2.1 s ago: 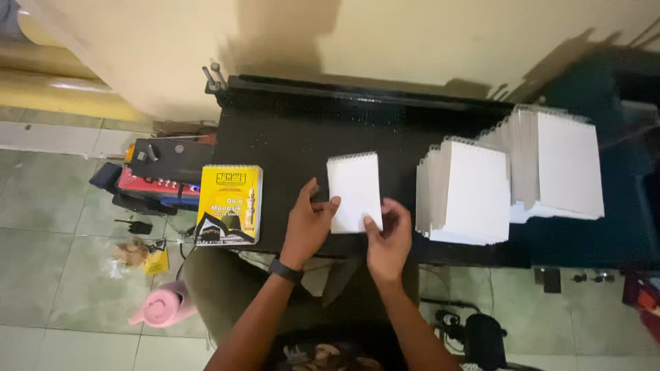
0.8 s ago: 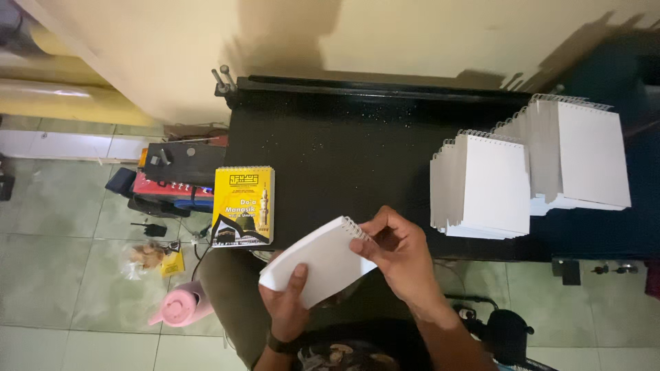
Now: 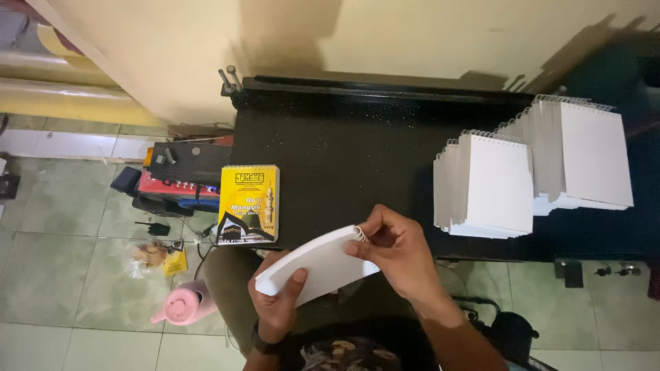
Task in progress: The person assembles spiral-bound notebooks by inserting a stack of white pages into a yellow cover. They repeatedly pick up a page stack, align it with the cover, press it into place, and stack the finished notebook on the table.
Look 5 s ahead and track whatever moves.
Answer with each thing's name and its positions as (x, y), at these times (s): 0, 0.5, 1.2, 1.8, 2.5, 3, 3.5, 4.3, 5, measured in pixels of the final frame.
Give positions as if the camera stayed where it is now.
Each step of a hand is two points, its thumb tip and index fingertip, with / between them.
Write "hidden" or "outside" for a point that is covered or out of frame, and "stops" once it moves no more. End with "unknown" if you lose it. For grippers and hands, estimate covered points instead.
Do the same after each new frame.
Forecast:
spiral notebook with yellow cover and white pages: (318, 266) (309, 265) (305, 261) (349, 240) (349, 250) (364, 284) (378, 298) (381, 285) (272, 211)
left hand: (303, 275)/(299, 268) (292, 275)/(291, 272) (288, 274)/(287, 271) (378, 267)/(313, 220) (338, 248)/(364, 221) (336, 275)/(394, 267) (342, 297)/(408, 289) (335, 285)/(354, 291) (269, 221)/(235, 199)
right hand: (345, 250)/(369, 249) (351, 261)/(349, 246) (353, 260)/(364, 263) (364, 252)/(371, 247) (389, 283)/(387, 278) (441, 206)/(469, 209) (449, 275)/(415, 254) (410, 286)/(408, 272) (289, 228)/(305, 196)

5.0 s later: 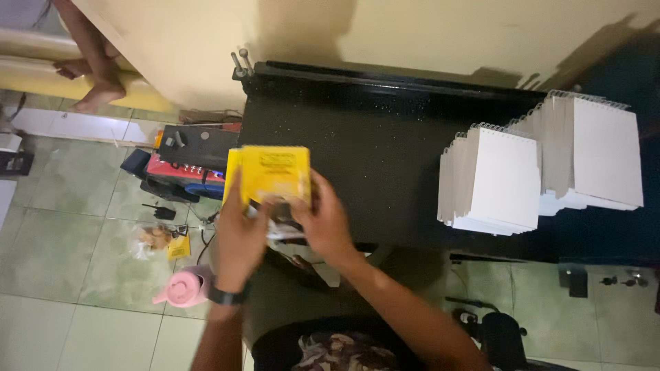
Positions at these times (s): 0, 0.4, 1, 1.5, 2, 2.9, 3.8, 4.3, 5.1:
spiral notebook with yellow cover and white pages: (275, 190) (254, 183) stops
spiral notebook with yellow cover and white pages: (505, 178) (505, 178) (518, 179) (486, 180) (431, 230) (396, 198) (374, 225) (368, 199) (368, 188)
left hand: (272, 199)/(241, 176) (250, 196)/(236, 173) (436, 220)/(438, 195) (448, 187)/(450, 181) (394, 242)/(400, 229) (414, 235)/(384, 203) (357, 231)/(359, 223) (358, 214)/(346, 188) (371, 164)/(366, 164)
right hand: (291, 207)/(309, 179) (254, 205)/(284, 182) (474, 229)/(495, 194) (443, 251)/(467, 210) (439, 202)/(428, 209) (403, 186)/(399, 191) (382, 208)/(386, 202) (373, 172)/(380, 158) (367, 233)/(369, 211)

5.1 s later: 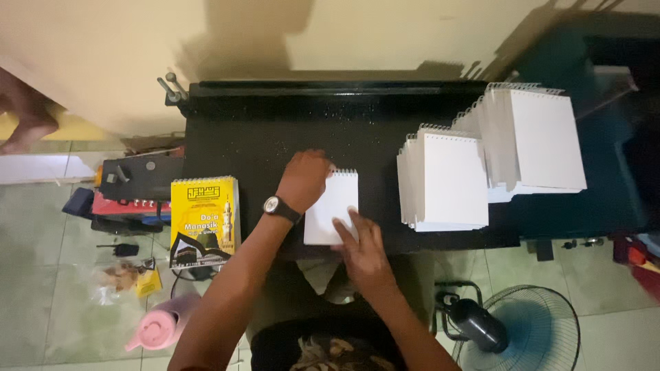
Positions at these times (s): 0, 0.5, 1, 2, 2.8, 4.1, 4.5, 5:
spiral notebook with yellow cover and white pages: (331, 207) (331, 129) (330, 129) (332, 131) (337, 144) (322, 265) (308, 282) (318, 283)
left hand: (332, 177)/(328, 178) (321, 169)/(314, 145) (317, 165)/(315, 149) (318, 166)/(315, 149) (313, 185)/(303, 152) (293, 279)/(293, 281) (274, 302)/(275, 286) (281, 299)/(282, 285)
right hand: (338, 250)/(336, 229) (336, 161)/(336, 142) (336, 165)/(343, 143) (337, 164)/(344, 145) (342, 173)/(349, 164) (363, 249)/(371, 253) (355, 259)/(356, 267) (358, 256)/(371, 262)

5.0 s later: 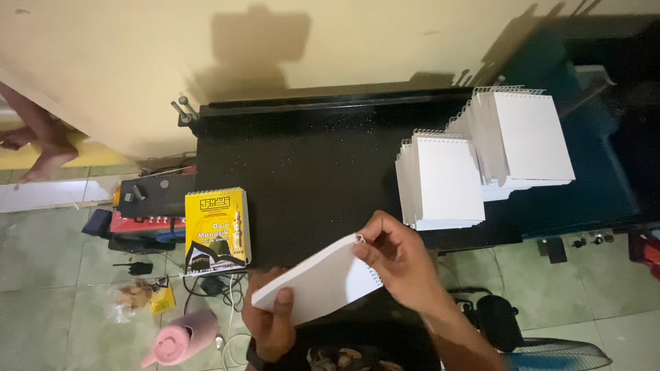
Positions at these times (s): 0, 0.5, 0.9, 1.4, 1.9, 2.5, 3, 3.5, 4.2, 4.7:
spiral notebook with yellow cover and white pages: (319, 279) (308, 277) (298, 275) (304, 277) (312, 281) (333, 249) (325, 264) (327, 277) (341, 325) (334, 312)
left hand: (285, 296)/(286, 285) (271, 289)/(272, 281) (261, 287)/(263, 287) (269, 292)/(272, 284) (275, 297)/(277, 286) (358, 297)/(282, 236) (329, 275)/(327, 222) (315, 280)/(339, 254) (316, 356)/(386, 323) (304, 319)/(373, 295)
right hand: (354, 250)/(366, 255) (348, 260)/(353, 250) (342, 281)/(364, 272) (347, 279)/(373, 269) (348, 255)/(363, 259) (352, 263)/(350, 253) (345, 321)/(338, 274) (394, 344)/(385, 304) (416, 212)/(444, 185) (380, 289)/(366, 264)

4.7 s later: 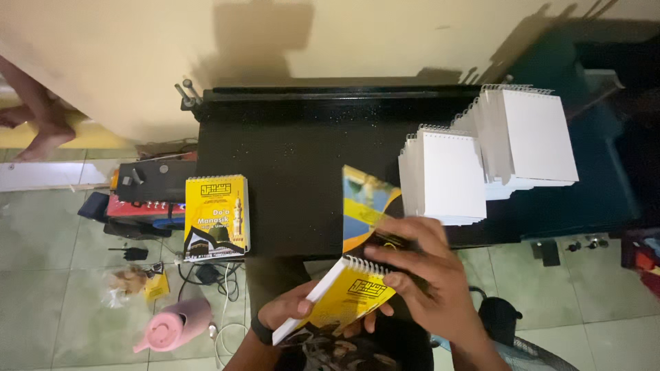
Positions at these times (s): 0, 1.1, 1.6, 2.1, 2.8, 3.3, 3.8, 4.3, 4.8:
spiral notebook with yellow cover and white pages: (340, 299) (360, 278) (237, 220) (217, 216) stops
spiral notebook with white pages: (454, 174) (454, 174) (454, 174) (454, 176) (454, 180) (359, 242) (342, 287) (342, 290) (345, 264)
left hand: (311, 304)/(378, 284) (308, 294)/(294, 279) (224, 244)/(217, 222) (206, 219)/(197, 206) (283, 251)/(282, 236) (347, 244)/(346, 218) (334, 295)/(335, 279) (323, 283)/(332, 247) (343, 279)/(343, 263)
right hand: (386, 278)/(374, 252) (391, 256)/(386, 244) (253, 233)/(256, 211) (218, 232)/(251, 204) (443, 226)/(439, 200) (358, 305)/(367, 268) (357, 254)/(359, 268) (401, 241)/(368, 225) (366, 235)/(363, 236)

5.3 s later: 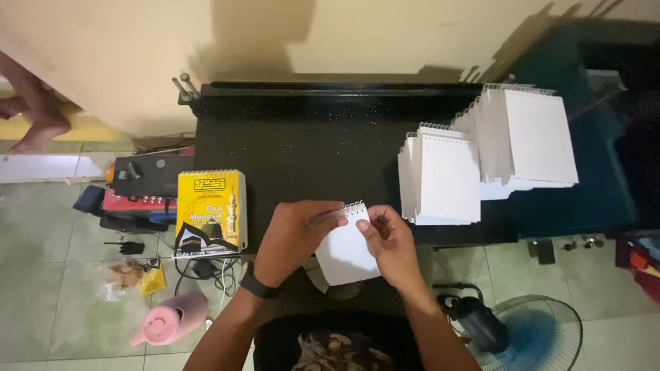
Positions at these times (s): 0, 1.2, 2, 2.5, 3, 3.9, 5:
spiral notebook with white pages: (345, 245) (341, 246) (339, 203) (339, 207) (336, 198) (336, 128) (338, 124)
left hand: (339, 219)/(347, 205) (330, 223)/(336, 217) (320, 208)/(322, 191) (328, 180)/(328, 174) (328, 174)/(330, 159) (329, 160)/(326, 145) (328, 160)/(327, 148)
right hand: (360, 229)/(364, 226) (355, 242)/(353, 233) (333, 250)/(346, 209) (344, 248)/(345, 219) (342, 241)/(342, 211) (346, 159)/(349, 141) (351, 159)/(350, 139)

